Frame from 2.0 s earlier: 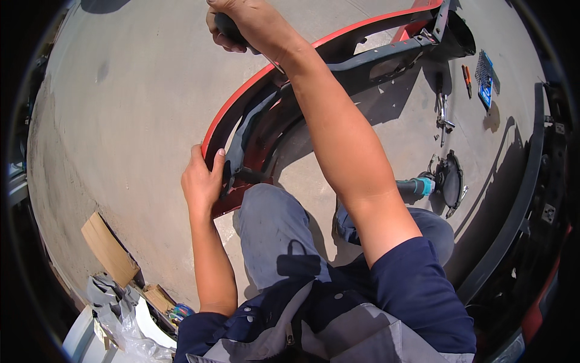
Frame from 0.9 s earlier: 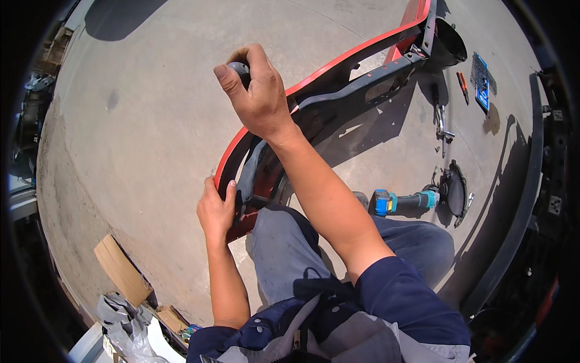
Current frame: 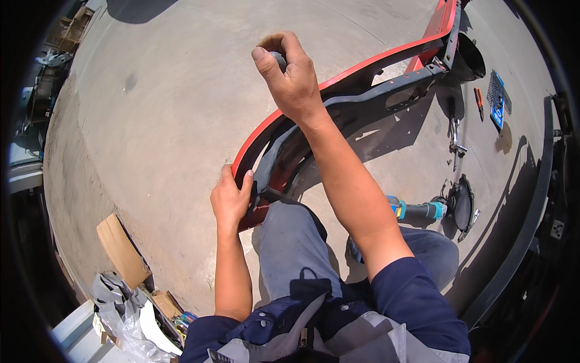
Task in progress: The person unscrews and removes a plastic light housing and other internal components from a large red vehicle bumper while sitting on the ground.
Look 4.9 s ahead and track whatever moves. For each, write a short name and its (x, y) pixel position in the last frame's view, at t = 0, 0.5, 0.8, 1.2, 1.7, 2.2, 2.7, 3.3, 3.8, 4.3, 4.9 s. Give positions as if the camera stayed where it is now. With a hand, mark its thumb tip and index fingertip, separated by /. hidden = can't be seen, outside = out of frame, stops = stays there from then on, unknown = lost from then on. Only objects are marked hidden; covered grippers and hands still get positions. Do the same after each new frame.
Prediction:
red vehicle bumper: (344, 100) (343, 104) (343, 104) (345, 105) (331, 110) (330, 112) (331, 112) (335, 113) (336, 108) (359, 99) (362, 97)
dark-handled screwdriver: (279, 63) (307, 76) (309, 76) (305, 75) (317, 71) (314, 73) (316, 68) (324, 66) (312, 76) (297, 68) (307, 70)
right hand: (257, 46)/(259, 50) (288, 56)/(311, 46) (307, 62)/(308, 45) (300, 67)/(304, 46) (315, 49)/(319, 36) (305, 57)/(321, 42) (312, 59)/(310, 37) (316, 53)/(311, 45) (310, 24)/(303, 47) (308, 36)/(286, 53) (298, 26)/(289, 55)

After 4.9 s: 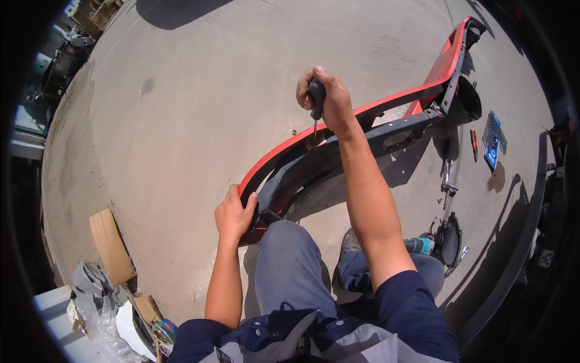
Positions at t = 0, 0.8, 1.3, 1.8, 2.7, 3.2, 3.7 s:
red vehicle bumper: (361, 136) (323, 150) (331, 146) (333, 146) (336, 144) (357, 138) (356, 138)
dark-handled screwdriver: (316, 109) (310, 117) (313, 114) (313, 114) (350, 109) (358, 171) (356, 159)
right hand: (314, 70)/(303, 93) (312, 77)/(299, 78) (328, 72)/(304, 82) (330, 65)/(304, 86) (399, 78)/(349, 72) (314, 142)/(322, 136) (313, 141)/(319, 139)

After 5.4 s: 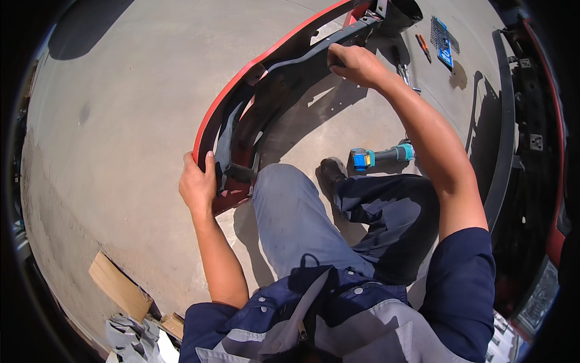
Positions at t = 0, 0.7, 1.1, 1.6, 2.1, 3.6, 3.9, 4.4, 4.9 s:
red vehicle bumper: (290, 62) (283, 64) (276, 70) (283, 74) (274, 75) (309, 48) (308, 49) (305, 51) (310, 50)
dark-handled screwdriver: (385, 75) (409, 149) (410, 128) (381, 26) (327, 45) (308, 72) (306, 72) (308, 76) (304, 69)
left hand: (208, 153)/(195, 156) (194, 164)/(179, 161) (190, 166)/(177, 171) (191, 169)/(179, 171) (182, 158)/(174, 161) (299, 55)/(274, 31) (300, 55)/(276, 29) (301, 55)/(275, 32) (306, 50)/(283, 29)
right hand: (332, 69)/(336, 60) (407, 123)/(407, 118) (400, 104)/(396, 103) (375, 19)/(372, 13) (332, 60)/(325, 45) (306, 79)/(304, 70) (303, 79)/(307, 69) (306, 86)/(308, 73) (307, 71)/(293, 74)

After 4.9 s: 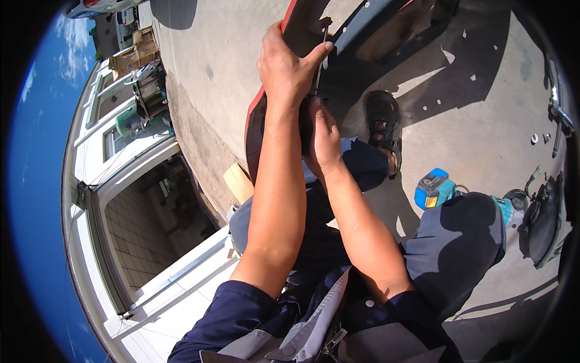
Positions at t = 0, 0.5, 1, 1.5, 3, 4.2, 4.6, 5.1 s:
red vehicle bumper: (344, 38) (347, 37) (346, 38) (346, 36) (348, 36) (370, 23) (358, 38) (347, 38)
dark-handled screwdriver: (315, 91) (334, 94) (305, 94) (327, 93) (328, 97) (418, 95) (427, 123) (397, 84)
left hand: (329, 47)/(286, 27) (330, 49)/(298, 19) (330, 49)/(303, 23) (324, 32)/(301, 22) (324, 27)/(293, 27) (341, 31)/(323, 19) (329, 35)/(314, 14) (315, 24)/(302, 16)
right hand: (316, 97)/(296, 106) (328, 100)/(330, 116) (302, 96)/(290, 112) (327, 94)/(319, 116) (338, 78)/(314, 106) (415, 93)/(414, 118) (421, 128)/(420, 133) (405, 93)/(405, 99)

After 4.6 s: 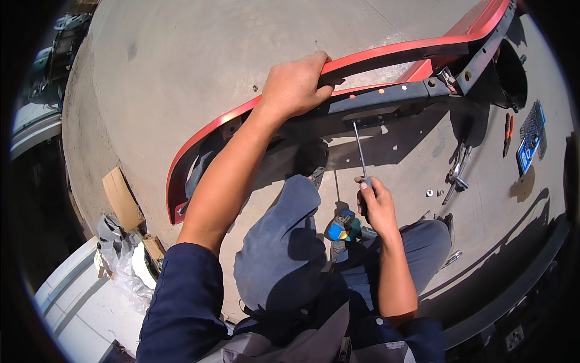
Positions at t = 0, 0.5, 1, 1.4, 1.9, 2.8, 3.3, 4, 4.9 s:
red vehicle bumper: (349, 102) (328, 92) (327, 87) (328, 86) (330, 85) (330, 86) (332, 83) (332, 84) (346, 94)
dark-handled screwdriver: (366, 177) (349, 142) (344, 139) (343, 140) (346, 138) (346, 137) (338, 143) (337, 127) (423, 131)
left hand: (328, 88)/(323, 62) (319, 71)/(308, 54) (318, 68)/(304, 53) (318, 69)/(304, 53) (319, 70)/(306, 53) (318, 69)/(307, 55) (318, 68)/(304, 51) (321, 70)/(307, 53) (326, 75)/(313, 53)
right hand: (363, 180)/(356, 182) (355, 152)/(348, 154) (347, 147)/(342, 147) (346, 149)/(343, 145) (348, 145)/(345, 147) (348, 148)/(348, 148) (338, 150)/(340, 152) (336, 132)/(335, 136) (420, 140)/(417, 139)

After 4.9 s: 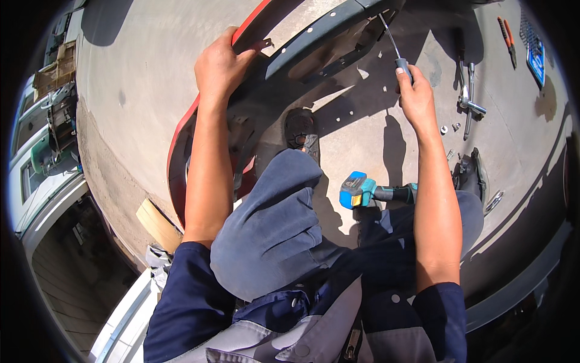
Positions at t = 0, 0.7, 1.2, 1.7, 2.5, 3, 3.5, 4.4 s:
red vehicle bumper: (290, 54) (295, 50) (298, 47) (300, 48) stops
dark-handled screwdriver: (400, 60) (407, 54) (489, 46) outside hidden hidden hidden outside
left hand: (258, 46)/(240, 33) (267, 53)/(250, 44) (270, 51)/(254, 41) (266, 53)/(248, 45) stops
right hand: (399, 70)/(399, 72) (407, 53)/(400, 59) (494, 61)/(496, 58) outside unknown

